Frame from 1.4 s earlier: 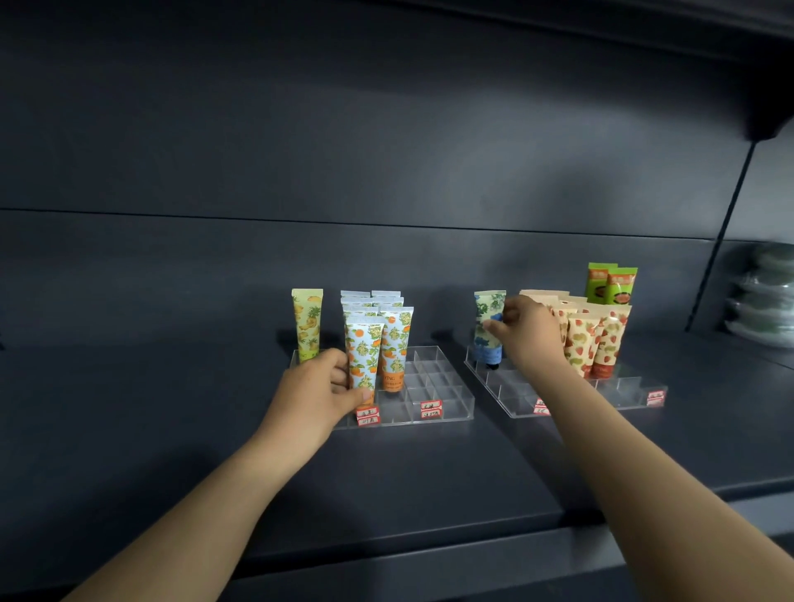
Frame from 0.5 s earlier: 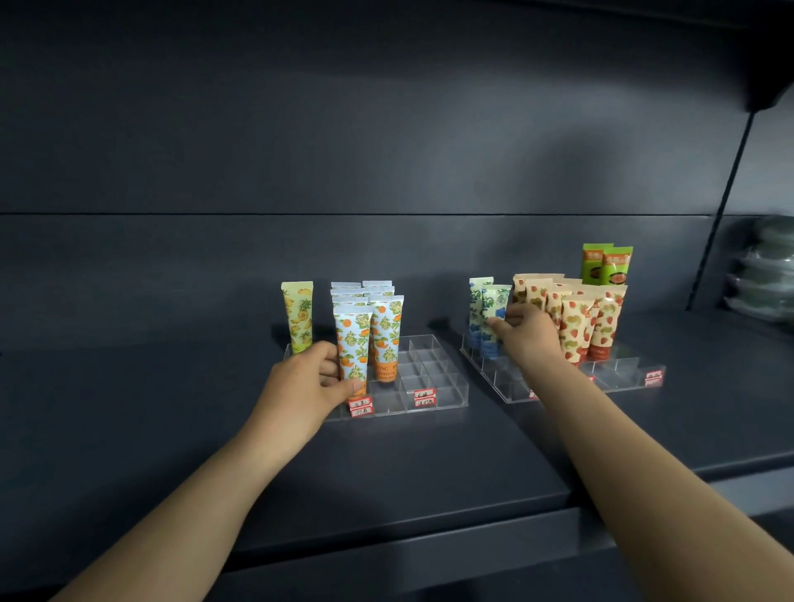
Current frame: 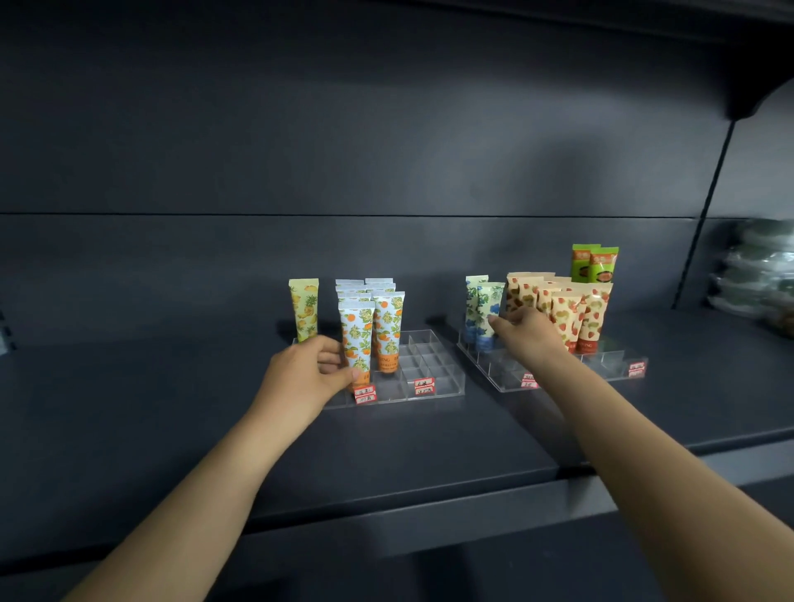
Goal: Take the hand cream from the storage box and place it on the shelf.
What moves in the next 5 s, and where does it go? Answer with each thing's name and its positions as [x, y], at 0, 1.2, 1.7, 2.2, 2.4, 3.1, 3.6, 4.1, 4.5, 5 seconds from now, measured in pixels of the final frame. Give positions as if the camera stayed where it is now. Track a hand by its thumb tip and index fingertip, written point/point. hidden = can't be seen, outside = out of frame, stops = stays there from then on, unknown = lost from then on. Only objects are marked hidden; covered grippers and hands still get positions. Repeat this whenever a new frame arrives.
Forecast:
blue floral hand cream tube: [489, 315] [459, 297] stops
left hand: [359, 368]/[347, 348] outside outside outside outside outside outside outside outside outside
right hand: [491, 314]/[500, 325] outside outside outside outside outside outside outside outside outside

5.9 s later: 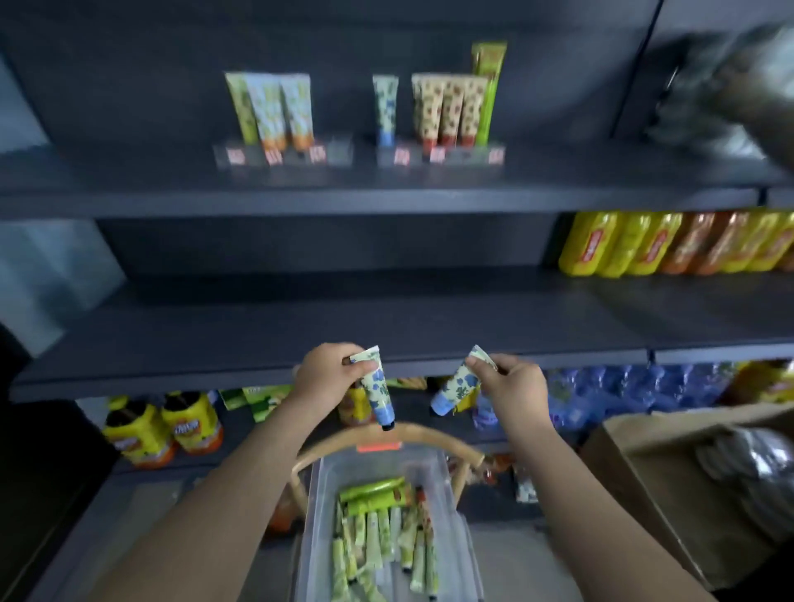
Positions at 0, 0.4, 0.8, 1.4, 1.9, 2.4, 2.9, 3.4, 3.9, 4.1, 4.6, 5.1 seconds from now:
blue floral hand cream tube: [376, 387] [439, 273] [415, 106] [376, 50] [387, 96] [387, 103] [388, 110] stops
blue floral hand cream tube: [460, 382] [517, 263] [500, 108] [430, 8] [425, 4] [411, 34] [404, 72] [403, 104] stops
left hand: [382, 359]/[372, 365] [428, 230]/[424, 239] [414, 70]/[400, 79] [384, 32]/[373, 36] [396, 80]/[389, 79] [396, 96]/[391, 95] [397, 95]/[389, 98] [398, 95]/[389, 98] [401, 94]/[390, 104] [401, 94]/[389, 106] [396, 97]/[385, 106] [395, 88]/[387, 100]
right hand: [471, 351]/[471, 363] [535, 214]/[528, 234] [513, 46]/[509, 68] outside outside [407, 3]/[415, 15] [398, 46]/[403, 54] [395, 86]/[400, 84] [400, 93]/[404, 92] stops

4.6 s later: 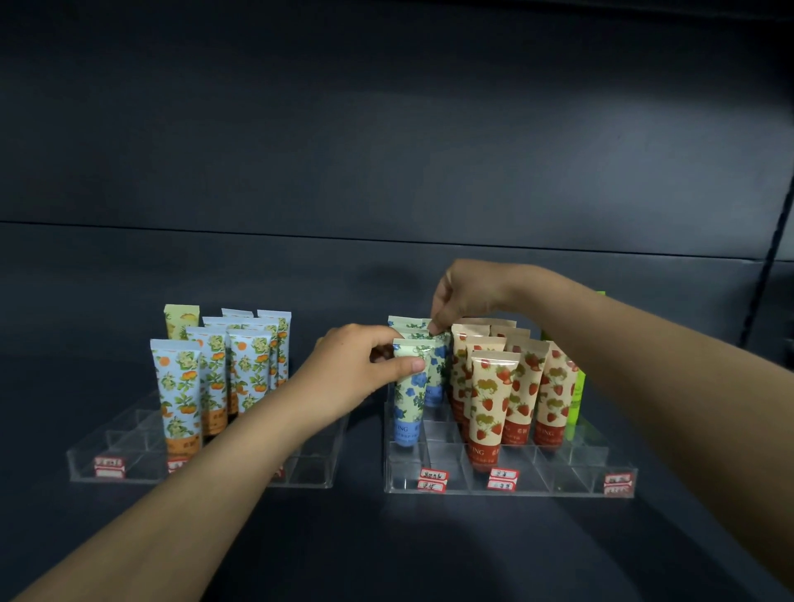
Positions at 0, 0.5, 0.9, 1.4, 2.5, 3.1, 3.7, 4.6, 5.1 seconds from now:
left hand: [424, 360]/[406, 366] [424, 350]/[409, 358] [374, 273]/[366, 301] [332, 280]/[310, 250] unknown
right hand: [425, 333]/[431, 330] [425, 330]/[433, 327] [439, 285]/[451, 288] [525, 292]/[547, 289] unknown

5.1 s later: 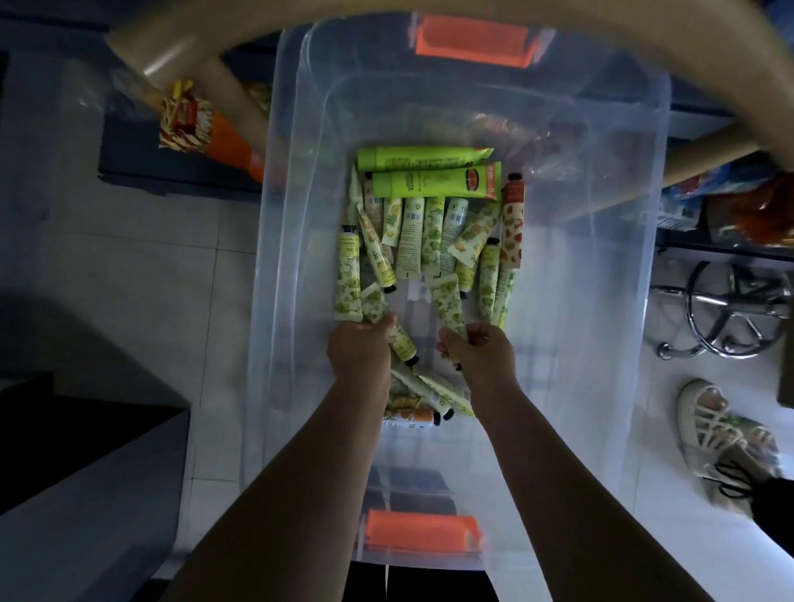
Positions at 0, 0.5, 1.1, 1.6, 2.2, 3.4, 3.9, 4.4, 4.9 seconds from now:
green leaf-print hand cream tube: [390, 325] [401, 337] [370, 150] hidden hidden hidden hidden hidden hidden
green leaf-print hand cream tube: [450, 315] [470, 313] hidden hidden hidden hidden hidden hidden hidden
left hand: [393, 309]/[385, 340] [411, 322]/[393, 335] unknown
right hand: [439, 329]/[457, 326] [455, 322]/[465, 337] unknown

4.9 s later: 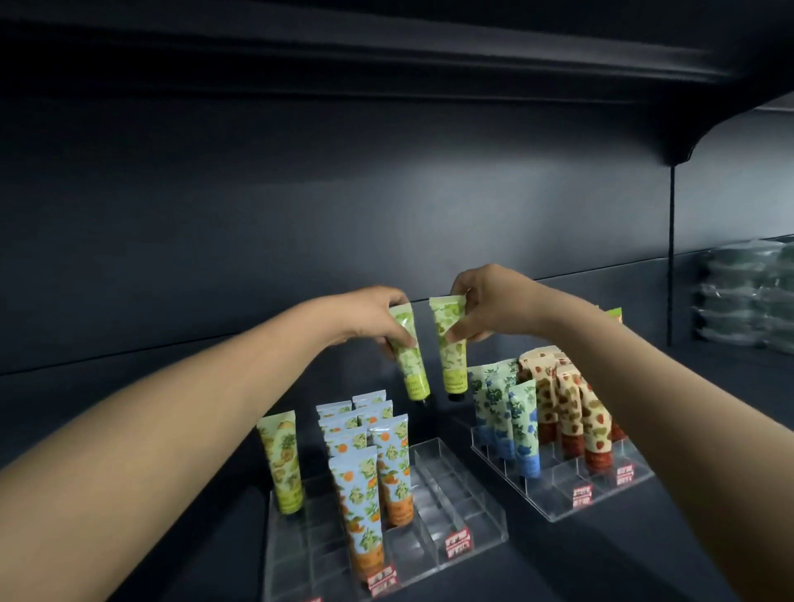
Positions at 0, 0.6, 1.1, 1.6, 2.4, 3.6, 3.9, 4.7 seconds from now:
green leaf-print hand cream tube: [409, 354] [402, 399] [405, 424] [402, 408] [396, 418] stops
green leaf-print hand cream tube: [452, 346] [439, 371] [433, 400] [426, 420] stops
left hand: [416, 348]/[412, 327] [413, 385]/[391, 362] [414, 408]/[397, 398] [409, 404]/[398, 398] [408, 362]/[391, 367] outside unknown
right hand: [447, 344]/[455, 316] [434, 365]/[437, 344] [427, 392]/[438, 375] [428, 410]/[427, 386] [425, 390]/[426, 373] outside/[395, 575] unknown

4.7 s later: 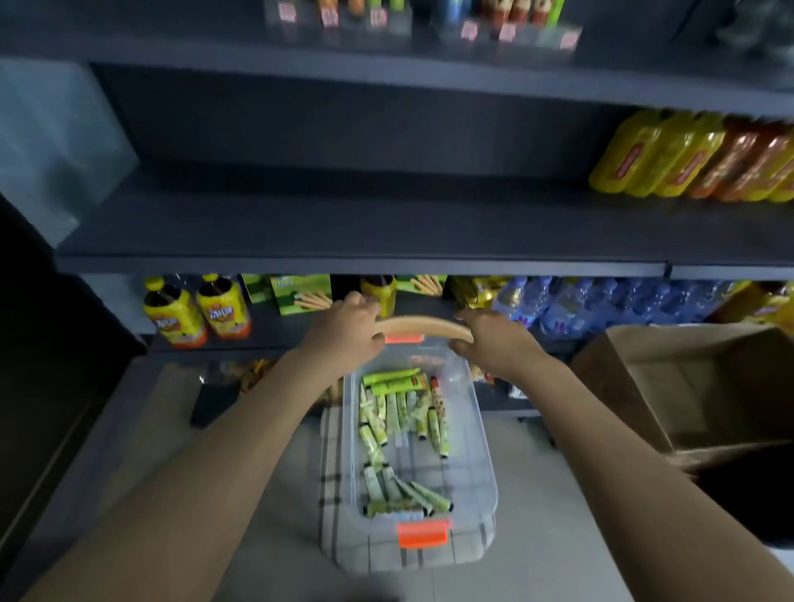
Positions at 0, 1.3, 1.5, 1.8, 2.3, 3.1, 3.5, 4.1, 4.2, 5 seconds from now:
yellow pineapple-print hand cream tube: [375, 421] [375, 421] [375, 421] [376, 419] [382, 421] [381, 238] [371, 73] outside outside outside
green leaf-print hand cream tube: [432, 496] [424, 491] [421, 472] [423, 452] [420, 439] [443, 227] [492, 14] outside outside outside
left hand: [381, 332]/[373, 310] [377, 451]/[377, 456] [378, 443]/[375, 447] [378, 427]/[376, 437] [387, 424]/[383, 437] [390, 243]/[385, 238] [379, 79]/[379, 66] outside outside outside
right hand: [449, 339]/[456, 313] [415, 483]/[420, 491] [419, 462]/[425, 472] [424, 446]/[419, 450] [423, 431]/[416, 434] [431, 232]/[423, 252] [434, 79]/[432, 82] outside outside outside

